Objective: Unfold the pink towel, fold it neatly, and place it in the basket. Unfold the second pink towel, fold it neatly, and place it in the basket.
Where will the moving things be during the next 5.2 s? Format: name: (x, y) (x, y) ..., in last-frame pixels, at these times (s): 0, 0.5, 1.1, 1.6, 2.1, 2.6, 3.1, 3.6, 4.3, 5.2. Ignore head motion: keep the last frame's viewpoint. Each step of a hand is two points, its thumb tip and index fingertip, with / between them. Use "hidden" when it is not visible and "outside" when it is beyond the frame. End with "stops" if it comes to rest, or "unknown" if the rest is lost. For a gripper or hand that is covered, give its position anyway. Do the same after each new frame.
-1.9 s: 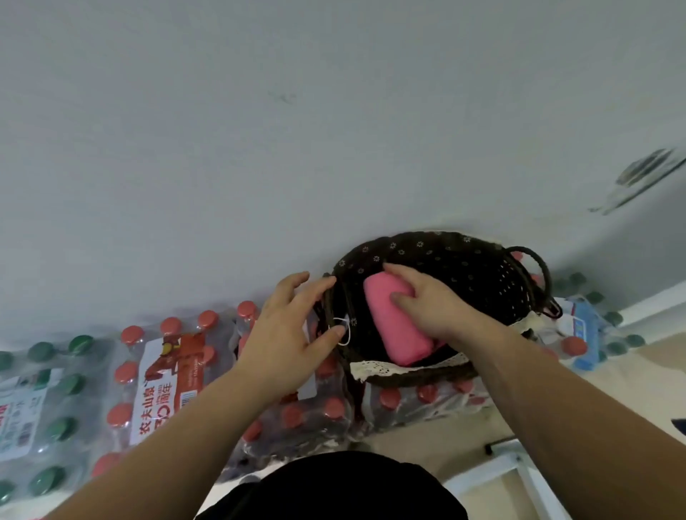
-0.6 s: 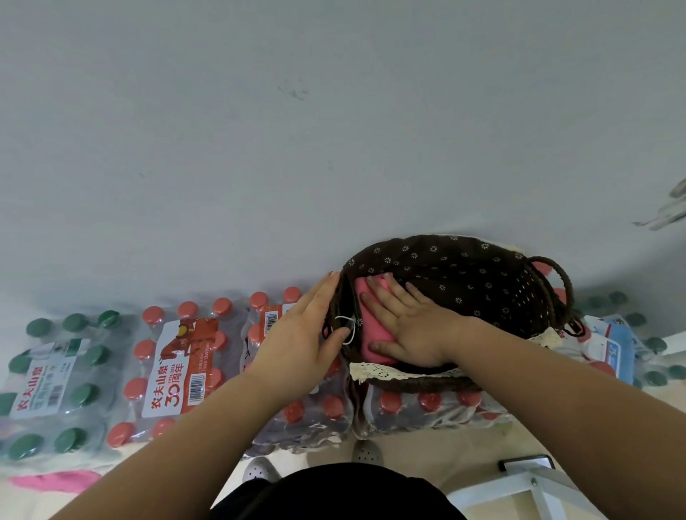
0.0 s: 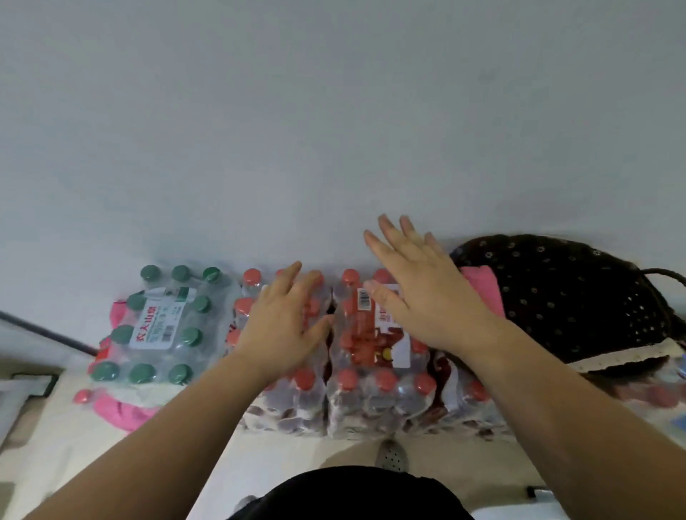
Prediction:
pink towel: (120, 402) (120, 402) (120, 402) (147, 355) (161, 348) (64, 376) (15, 422) outside (26, 517) (176, 505)
left hand: (330, 314)/(317, 273) (81, 395)/(77, 349) (30, 368)/(32, 341) (44, 329)/(69, 304) (31, 327)/(64, 304) (2, 333)/(36, 329) outside outside outside (32, 459)/outside
right hand: (367, 279)/(368, 227) (122, 388)/(148, 330) (67, 354)/(80, 320) (79, 341)/(114, 323) (83, 349)/(104, 341) outside outside outside outside outside

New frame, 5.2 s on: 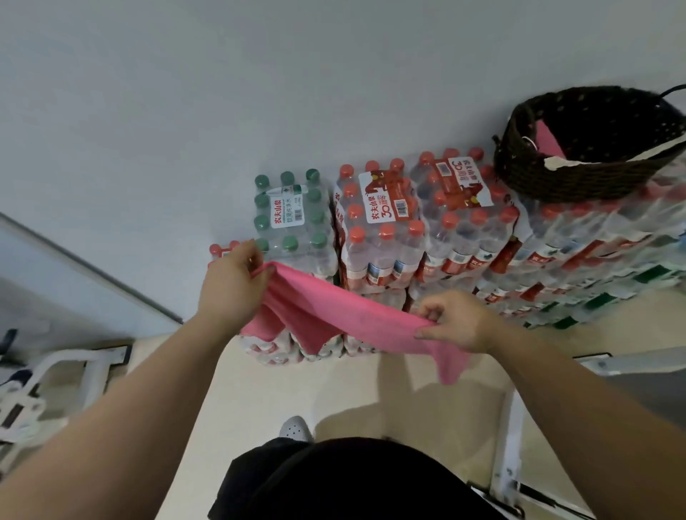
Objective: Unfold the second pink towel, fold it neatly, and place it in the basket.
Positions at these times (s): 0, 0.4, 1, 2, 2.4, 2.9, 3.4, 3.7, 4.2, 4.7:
pink towel: (348, 316) (357, 288) (364, 211) (385, 196) (393, 187) (370, 189) (356, 187) (349, 185) (335, 189) (330, 183)
left hand: (269, 264)/(256, 272) (269, 242)/(258, 250) (289, 158)/(281, 164) (358, 184)/(338, 170) (271, 213)/(269, 223) (259, 220)/(254, 227) (270, 231)/(255, 236) (257, 226)/(251, 235) (231, 246)/(227, 253) (228, 233)/(227, 227)
right hand: (415, 338)/(426, 331) (476, 272)/(471, 277) (471, 161)/(468, 164) (406, 169)/(418, 148) (324, 202)/(316, 177) (317, 208)/(309, 187) (241, 202)/(247, 199) (245, 201)/(250, 179) (208, 187)/(233, 170) (218, 163)/(234, 155)

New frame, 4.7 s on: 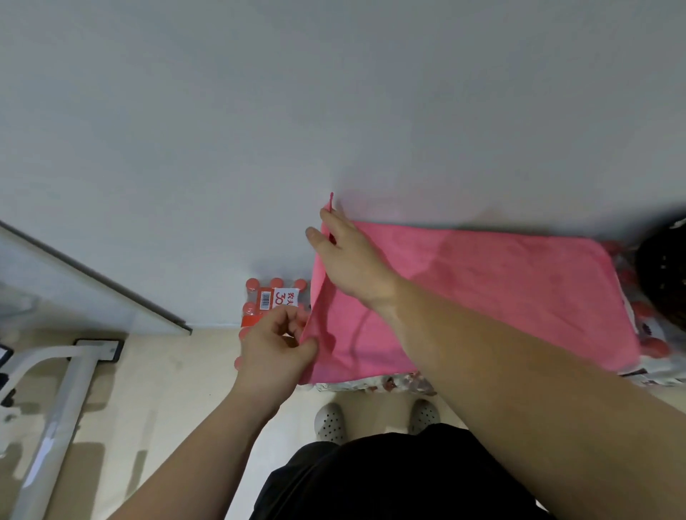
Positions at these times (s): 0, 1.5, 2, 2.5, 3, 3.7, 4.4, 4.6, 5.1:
pink towel: (469, 300) (574, 295) (575, 307) (553, 316) (563, 330) (576, 356) (527, 487) outside (491, 503)
left hand: (317, 343)/(313, 330) (641, 347)/(650, 327) (584, 298)/(563, 283) (551, 343)/(510, 297) (528, 309)/(521, 274) (524, 322)/(529, 310) (428, 483)/(430, 502) (403, 508)/outside (373, 463)/(381, 479)
right hand: (309, 230)/(323, 212) (610, 261)/(593, 223) (581, 279)/(590, 244) (570, 318)/(575, 272) (599, 296)/(586, 277) (620, 314)/(619, 312) (611, 456)/(632, 465) (610, 472)/(619, 473) (606, 490)/(609, 483)

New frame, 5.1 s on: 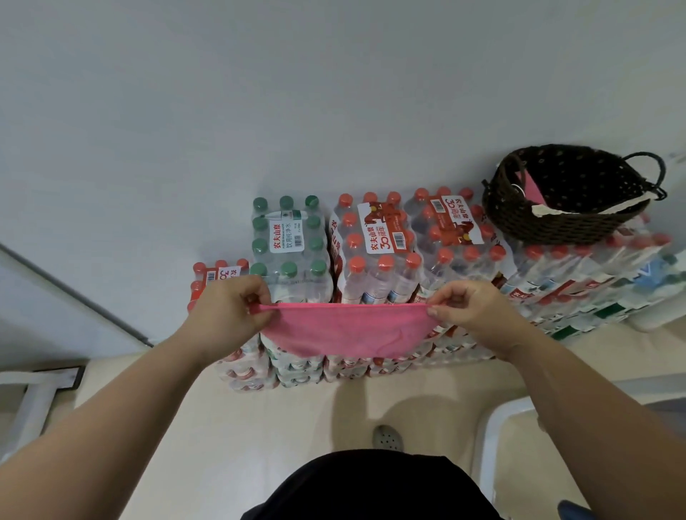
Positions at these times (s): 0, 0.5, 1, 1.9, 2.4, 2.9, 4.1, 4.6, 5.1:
pink towel: (348, 328) (339, 322) (343, 259) (336, 221) (336, 207) (335, 224) (333, 222) (334, 227) (336, 214)
left hand: (265, 316)/(264, 313) (259, 288)/(268, 290) (270, 238)/(279, 232) (271, 173)/(275, 167) (268, 181)/(276, 185) (283, 251)/(290, 243) (296, 222)/(272, 208) (294, 228)/(284, 221) (290, 220)/(287, 189)
right hand: (428, 312)/(427, 306) (412, 289)/(412, 290) (402, 231)/(404, 234) (378, 165)/(379, 163) (393, 174)/(387, 183) (392, 244)/(390, 240) (327, 219)/(341, 190) (309, 231)/(327, 204) (343, 194)/(351, 182)

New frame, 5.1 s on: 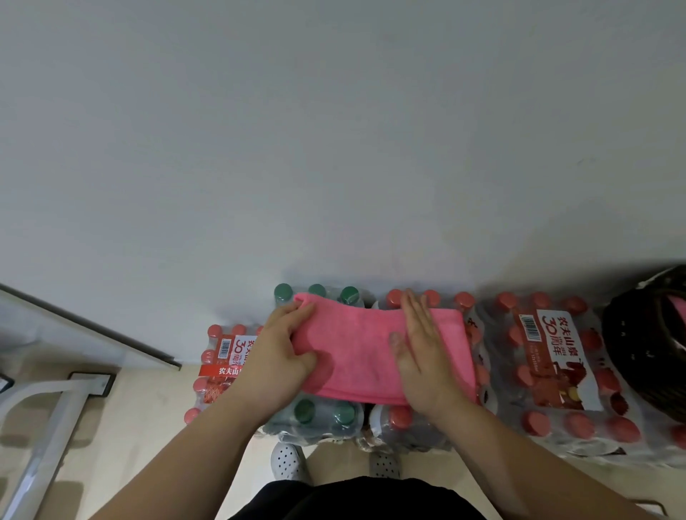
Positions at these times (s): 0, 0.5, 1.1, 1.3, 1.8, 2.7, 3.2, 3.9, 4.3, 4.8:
pink towel: (377, 352) (435, 352) (435, 356) (439, 357) (433, 356) (391, 335) (435, 341) (431, 344) (423, 341) (496, 325)
left hand: (312, 356)/(314, 301) (476, 369)/(488, 340) (451, 367)/(421, 311) (458, 373)/(415, 311) (433, 361)/(410, 312) (367, 312)/(360, 309) (427, 329)/(417, 288) (429, 331)/(418, 292) (426, 348)/(427, 298) (508, 330)/(501, 271)
right hand: (392, 327)/(406, 291) (482, 325)/(460, 315) (456, 342)/(472, 295) (463, 343)/(470, 300) (432, 356)/(440, 306) (400, 384)/(399, 331) (434, 354)/(445, 299) (433, 360)/(432, 308) (426, 359)/(429, 308) (509, 301)/(532, 263)

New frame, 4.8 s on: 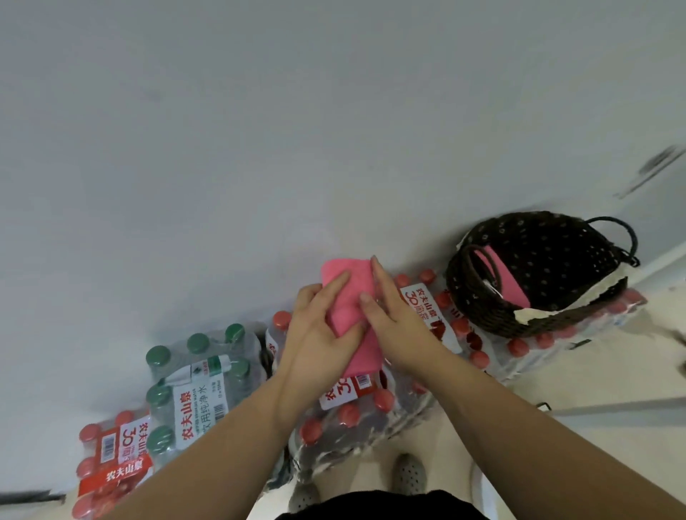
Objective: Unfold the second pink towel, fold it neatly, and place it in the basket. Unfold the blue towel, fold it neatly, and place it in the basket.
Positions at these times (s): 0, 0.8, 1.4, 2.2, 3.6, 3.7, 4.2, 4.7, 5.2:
pink towel: (353, 315) (568, 257) (522, 274) (515, 273) (530, 269) (530, 269) (530, 269) hidden hidden
left hand: (364, 315)/(346, 268) (543, 266)/(527, 247) (508, 299)/(493, 258) (517, 291)/(484, 251) (578, 317)/(554, 297) (595, 350)/(572, 330) outside outside outside
right hand: (358, 291)/(370, 254) (561, 231)/(547, 209) (514, 256)/(507, 232) (516, 295)/(490, 256) (606, 318)/(593, 298) (619, 370)/(610, 350) outside outside outside

